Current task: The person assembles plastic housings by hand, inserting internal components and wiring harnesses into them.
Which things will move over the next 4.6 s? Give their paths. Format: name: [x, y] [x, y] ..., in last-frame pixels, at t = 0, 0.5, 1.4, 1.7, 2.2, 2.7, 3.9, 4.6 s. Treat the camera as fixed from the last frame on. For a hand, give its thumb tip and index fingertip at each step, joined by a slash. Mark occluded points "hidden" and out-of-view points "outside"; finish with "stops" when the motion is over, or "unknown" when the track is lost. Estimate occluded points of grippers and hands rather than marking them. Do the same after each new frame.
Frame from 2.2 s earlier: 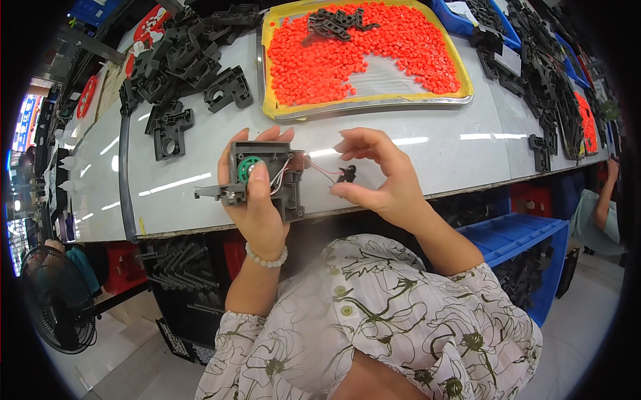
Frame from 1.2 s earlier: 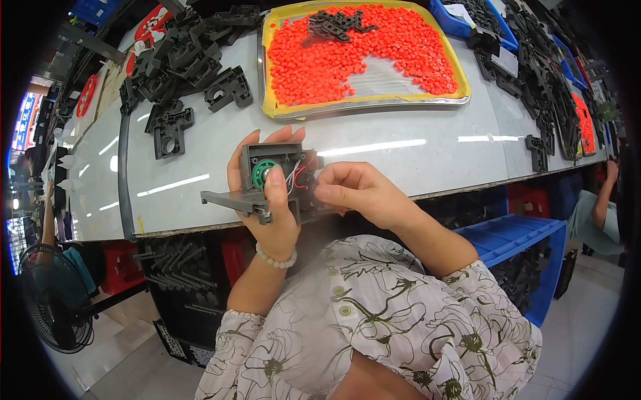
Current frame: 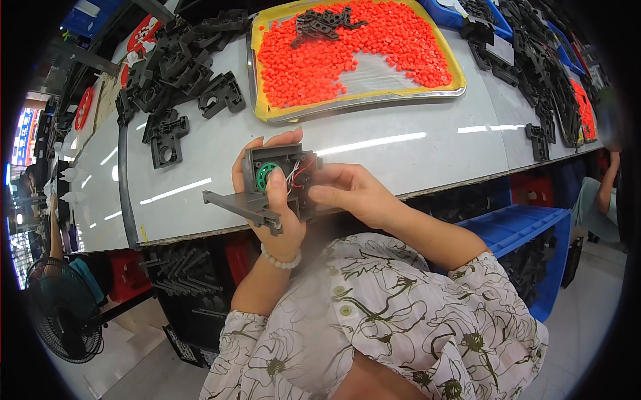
dark gray housing with green speaker, wires and arm: [276, 180] [276, 181] [293, 164] [290, 165] [296, 170] [305, 175] [294, 175] [290, 174]
dark gray plastic housing cover: hidden hidden [495, 66] [504, 67] [427, 151] [407, 152] [366, 161] [325, 187]
left hand: [275, 172]/[260, 139] [275, 171]/[259, 141] [280, 148]/[280, 122] [280, 149]/[284, 123] [287, 151]/[292, 123] [253, 166]/[303, 130] [220, 179]/[284, 131] [238, 188]/[290, 133]
right hand: [314, 192]/[297, 178] [329, 184]/[304, 169] [490, 59]/[501, 40] [495, 59]/[496, 33] [434, 175]/[422, 121] [418, 179]/[400, 121] [368, 175]/[363, 120] [328, 199]/[310, 146]

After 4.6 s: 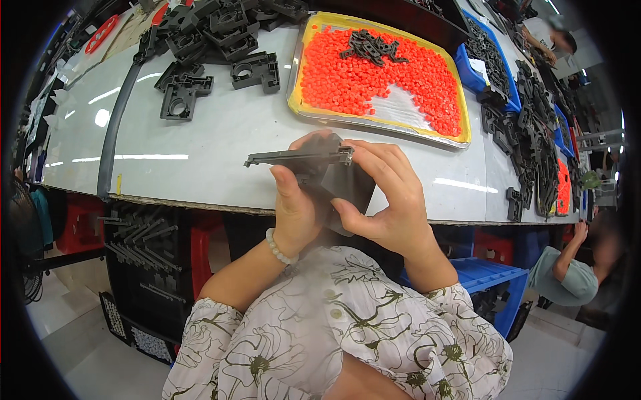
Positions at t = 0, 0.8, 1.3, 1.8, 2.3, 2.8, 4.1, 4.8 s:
dark gray housing with green speaker, wires and arm: [319, 168] [299, 171] [300, 174] [301, 171] [294, 170] [297, 166] [298, 171] [293, 175]
dark gray plastic housing cover: [349, 190] [309, 166] [304, 166] [307, 164] [300, 165] [306, 164] [336, 179] [302, 171]
left hand: [269, 163]/[322, 132] [240, 154]/[296, 124] [219, 149]/[293, 133] [232, 143]/[292, 137] [230, 144]/[289, 137] [239, 160]/[295, 128] [320, 218]/[305, 123] [245, 188]/[286, 124]
right hand: [343, 202]/[351, 149] [316, 231]/[364, 130] [305, 229]/[360, 123] [305, 228]/[358, 126] [301, 229]/[343, 144] [315, 232]/[347, 140] [330, 231]/[363, 147] [311, 240]/[352, 142]

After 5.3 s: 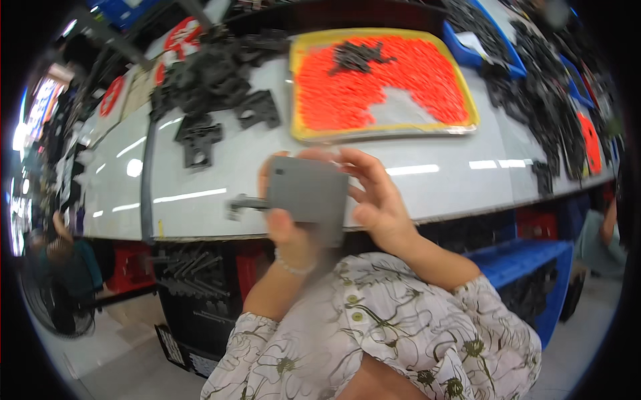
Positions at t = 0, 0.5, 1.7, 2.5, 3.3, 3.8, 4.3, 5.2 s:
dark gray housing with green speaker, wires and arm: [301, 200] [342, 187] [321, 173] [200, 317] [207, 298] [206, 297] [200, 301] [210, 298]
dark gray plastic housing cover: [309, 195] [361, 184] [339, 159] [201, 312] [207, 293] [207, 292] [201, 296] [211, 294]
left hand: [271, 210]/[297, 151] [330, 206]/[319, 154] [306, 214]/[283, 178] [206, 316]/[199, 316] [214, 301]/[201, 294] [215, 302]/[202, 297] [209, 302]/[201, 301] [215, 298]/[205, 293]
right hand: [344, 224]/[343, 159] [363, 191]/[344, 175] [317, 222]/[309, 185] [309, 217]/[299, 194] [310, 214]/[301, 195] [313, 217]/[302, 199] unknown

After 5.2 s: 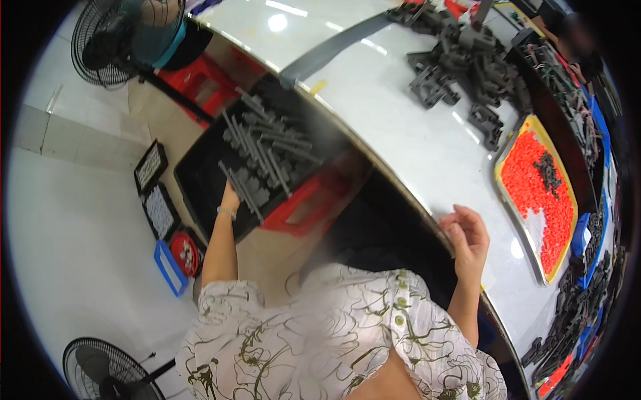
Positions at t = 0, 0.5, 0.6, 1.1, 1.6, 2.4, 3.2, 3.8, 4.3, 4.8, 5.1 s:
dark gray housing shell with round hole: [433, 88] [433, 88] [433, 88] [433, 88] [424, 90] [441, 155] [437, 154] stops
dark gray plastic arm with wiring harness: hidden hidden hidden hidden hidden [592, 137] hidden hidden [596, 168] hidden hidden
left hand: [244, 183]/[238, 171] [239, 196]/[236, 181] [239, 198]/[237, 182] [191, 188]/[184, 178] [418, 106]/[411, 72] [425, 169]/[430, 143] stops
right hand: [449, 225]/[453, 207] [441, 229]/[442, 211] [439, 229]/[440, 212] [457, 242]/[461, 229] [507, 260]/[514, 249] [581, 142]/[582, 139] [617, 148]/[617, 151] unknown

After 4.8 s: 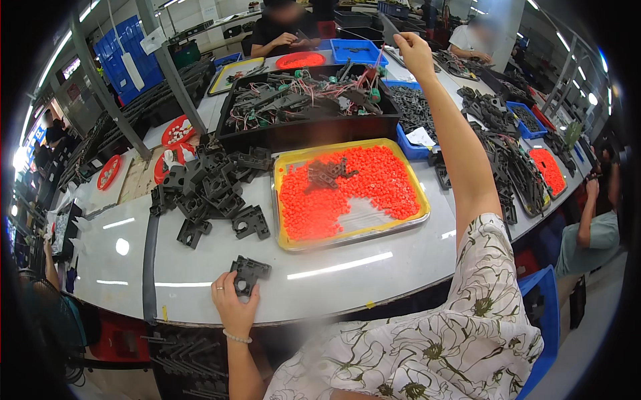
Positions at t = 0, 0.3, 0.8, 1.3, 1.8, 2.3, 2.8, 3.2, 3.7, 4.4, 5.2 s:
dark gray plastic arm with wiring harness: [390, 30] [384, 18] [366, 54] hidden hidden hidden hidden hidden hidden hidden hidden
dark gray plastic arm with wiring harness: hidden hidden hidden [324, 95] [339, 70] [352, 13] outside [368, 3] outside [411, 30] [457, 52]
right hand: [392, 37]/[396, 38] [388, 27]/[388, 27] [374, 59]/[376, 53] [336, 97]/[325, 89] [347, 73]/[350, 69] [358, 10]/[360, 10] outside outside outside [422, 33]/[421, 34] [471, 64]/[460, 57]

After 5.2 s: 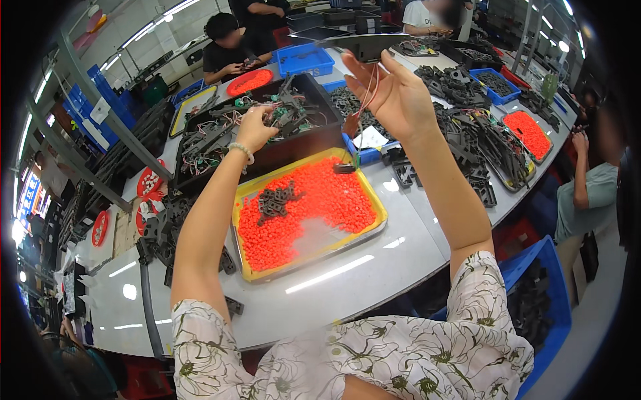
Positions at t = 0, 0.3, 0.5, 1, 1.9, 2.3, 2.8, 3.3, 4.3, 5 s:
dark gray housing shell with round hole: [233, 307] [233, 307] [233, 307] [233, 307] [251, 299] [250, 301] [275, 303] [284, 309] [278, 318] [280, 318]
dark gray plastic arm with wiring harness: [366, 46] [308, 163] [284, 239] [301, 278] [271, 287] [277, 292] [280, 304] [277, 298] [259, 300] [262, 300]
dark gray plastic arm with tangled wires: [282, 115] [251, 147] stops
left hand: [280, 130]/[273, 114] [284, 216]/[292, 180] [249, 255]/[261, 247] [277, 304]/[270, 286] [268, 315]/[231, 283] [278, 321]/[236, 278] [297, 321]/[266, 278] [301, 320]/[281, 284] [260, 315]/[283, 298] [266, 316]/[279, 290]
right hand: [387, 53]/[370, 51] [338, 153]/[322, 147] [304, 230]/[293, 227] [301, 294]/[292, 283] [281, 289]/[272, 287] [287, 300]/[280, 288] [297, 304]/[290, 294] [293, 307]/[289, 297] [310, 216]/[310, 214] [311, 225]/[306, 220]

